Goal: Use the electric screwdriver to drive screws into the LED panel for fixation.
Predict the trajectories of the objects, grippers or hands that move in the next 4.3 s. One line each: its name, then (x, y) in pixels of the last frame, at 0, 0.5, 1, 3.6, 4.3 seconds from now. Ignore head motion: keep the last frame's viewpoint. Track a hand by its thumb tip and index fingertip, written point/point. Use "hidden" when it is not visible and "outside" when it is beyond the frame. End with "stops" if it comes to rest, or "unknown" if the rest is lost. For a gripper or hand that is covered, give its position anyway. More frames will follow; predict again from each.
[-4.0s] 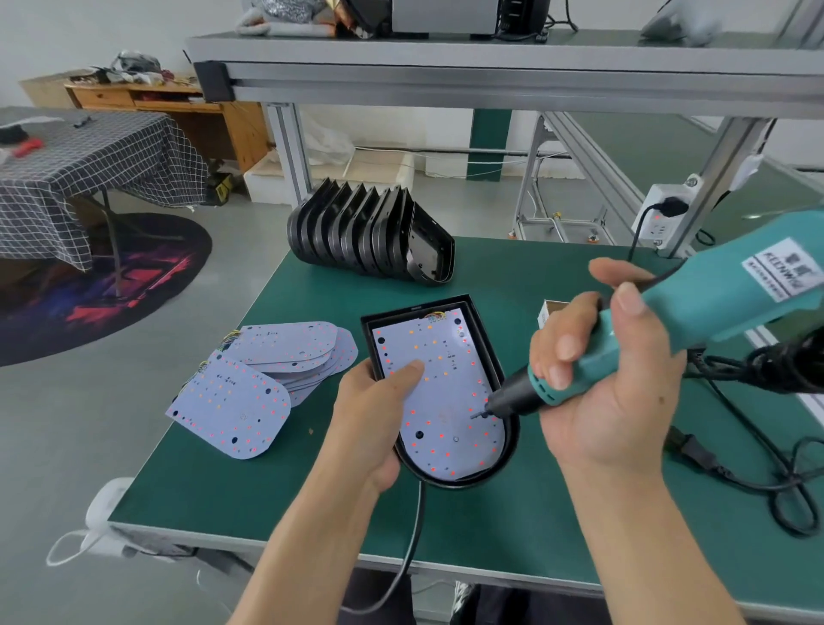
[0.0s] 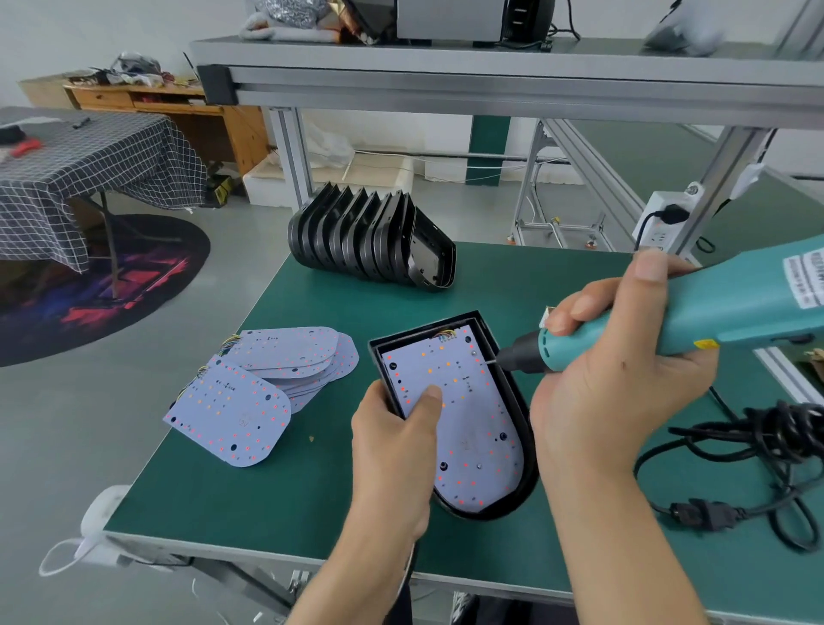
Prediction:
black lamp housing with LED panel: (453, 414) (440, 391) (445, 392) (434, 378) (429, 377)
teal electric screwdriver: hidden (686, 375) (677, 373) (669, 410) (670, 405)
left hand: (437, 390)/(436, 385) (415, 374)/(421, 363) (428, 372)/(426, 363) (411, 362)/(410, 359) (406, 362)/(406, 357)

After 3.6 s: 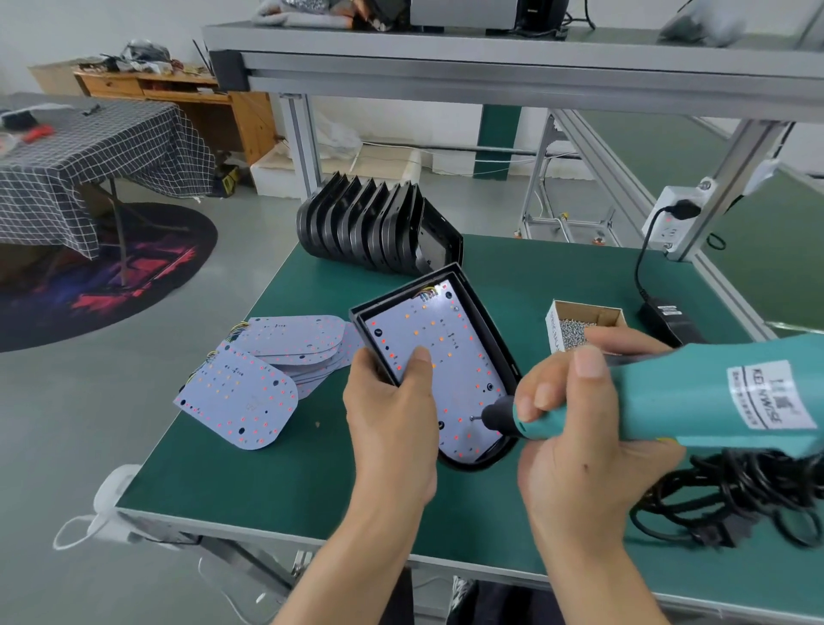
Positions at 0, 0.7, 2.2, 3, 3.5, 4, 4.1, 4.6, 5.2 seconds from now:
black lamp housing with LED panel: (440, 366) (435, 365) (444, 392) (444, 397) (445, 401) (441, 400) (441, 400) (439, 405) (443, 419)
teal electric screwdriver: (676, 397) (678, 392) (529, 416) hidden hidden hidden hidden hidden hidden
left hand: (418, 350)/(417, 346) (413, 350)/(413, 345) (408, 356)/(421, 352) (411, 359)/(421, 355) (417, 357)/(426, 356) (419, 358)/(421, 357) (416, 355)/(420, 351) (418, 358)/(421, 361) (415, 365)/(424, 377)
right hand: (587, 352)/(596, 345) (593, 347)/(604, 349) (525, 406)/(533, 390) (478, 344)/(481, 331) (485, 338)/(489, 344) (483, 336)/(492, 345) (484, 335)/(491, 344) (485, 342)/(488, 343) (479, 353)/(487, 359)

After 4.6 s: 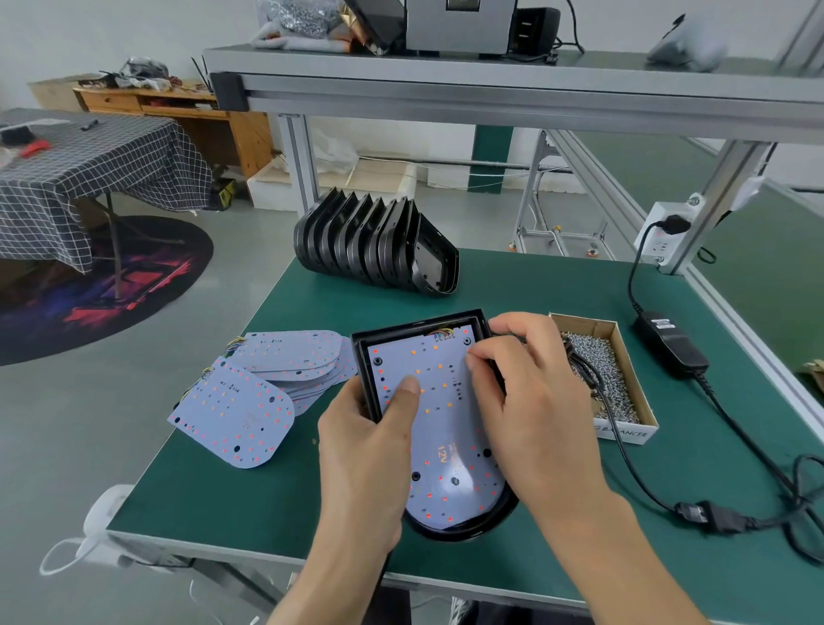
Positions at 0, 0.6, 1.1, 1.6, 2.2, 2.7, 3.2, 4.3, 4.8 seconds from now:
black lamp housing with LED panel: (438, 423) (441, 436) (446, 442) (443, 440) (455, 444) (462, 444) (431, 425) (431, 416) (444, 403)
teal electric screwdriver: hidden hidden hidden (542, 438) hidden hidden (518, 417) (566, 400) (668, 352)
left hand: (416, 375)/(419, 378) (413, 381)/(422, 393) (421, 381)/(426, 403) (411, 386)/(420, 404) (431, 383)/(442, 393) (444, 430)/(452, 414) (416, 415)/(421, 400) (417, 405)/(425, 388) (428, 394)/(435, 381)
right hand: (483, 358)/(486, 360) (477, 369)/(484, 376) (489, 373)/(490, 379) (598, 399)/(581, 404) (456, 371)/(459, 359) (475, 373)/(476, 368) (489, 419)/(529, 408) (603, 337)/(520, 368) (627, 326)/(610, 310)

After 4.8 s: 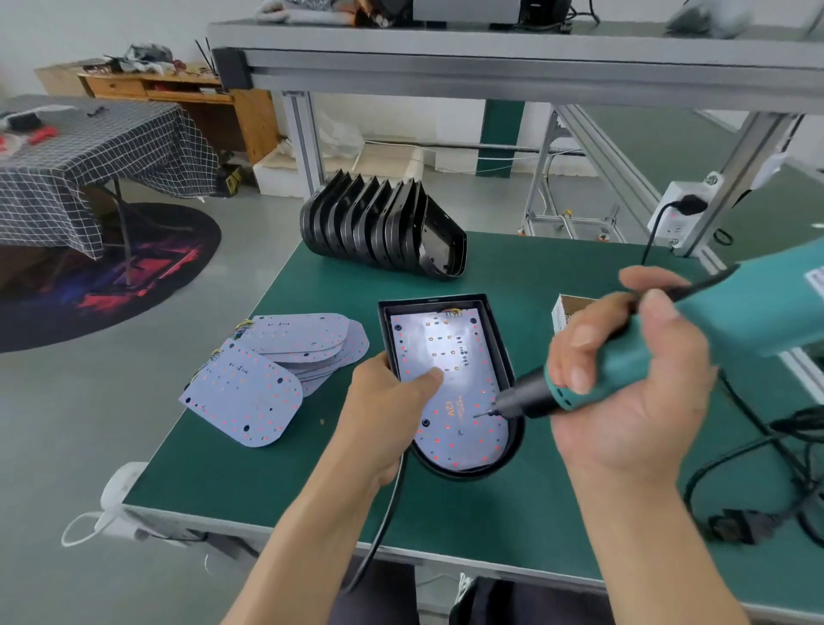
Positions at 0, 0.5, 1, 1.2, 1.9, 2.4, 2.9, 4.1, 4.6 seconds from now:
black lamp housing with LED panel: (451, 384) (448, 378) (449, 378) (447, 377) (439, 373) (437, 372) (440, 372) (456, 400) (464, 409)
teal electric screwdriver: (682, 329) (636, 329) (633, 334) (631, 335) (633, 353) (634, 368) (636, 373) (706, 352) (744, 386)
left hand: (435, 375)/(443, 362) (438, 366)/(437, 357) (433, 370)/(438, 359) (433, 369)/(434, 358) (432, 366)/(431, 353) (427, 362)/(424, 355) (431, 363)/(429, 356) (449, 392)/(449, 377) (445, 353)/(409, 365)
right hand: (641, 301)/(623, 285) (546, 316)/(538, 302) (544, 322)/(539, 308) (541, 325)/(538, 311) (546, 327)/(552, 318) (547, 334)/(551, 329) (549, 340)/(553, 349) (691, 307)/(661, 302) (715, 350)/(687, 347)

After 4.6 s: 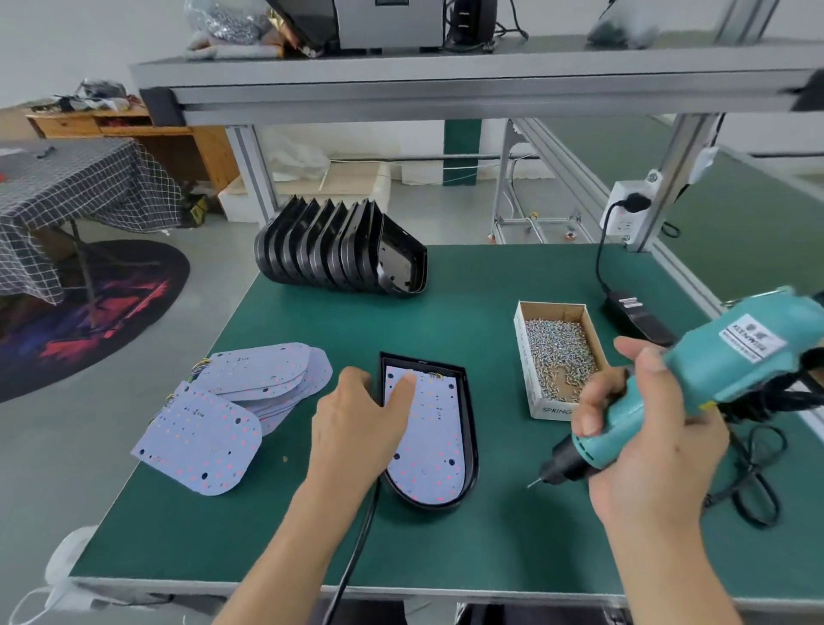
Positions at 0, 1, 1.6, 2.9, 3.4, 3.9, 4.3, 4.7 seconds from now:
teal electric screwdriver: (682, 384) (727, 392) hidden hidden (575, 321) (563, 321) (558, 320) (551, 319)
left hand: (404, 374)/(371, 390) (559, 365)/(558, 365) unknown
right hand: (647, 354)/(624, 351) (686, 356)/(659, 352) unknown

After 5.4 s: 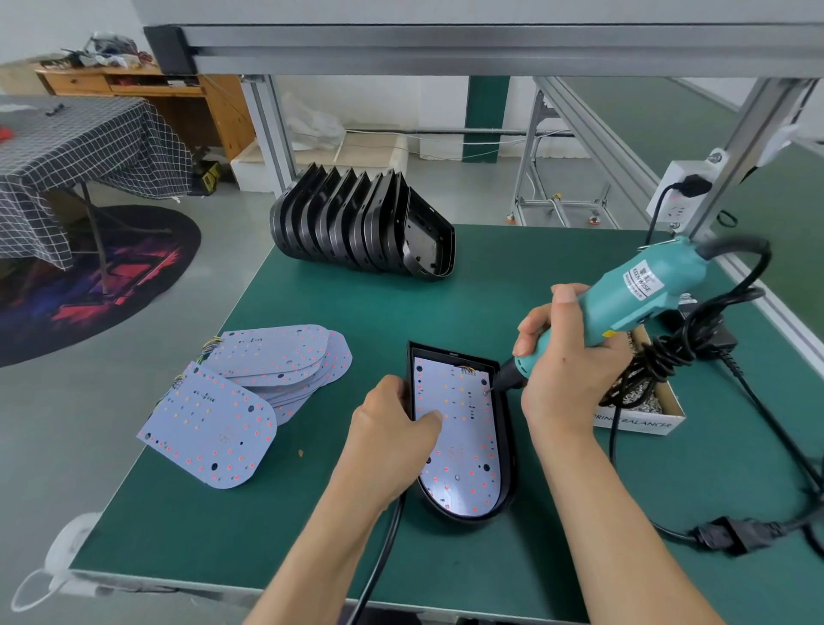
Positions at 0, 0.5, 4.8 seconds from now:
left hand: (430, 411)/(415, 411) (429, 410)/(416, 410) (506, 402)/(512, 398)

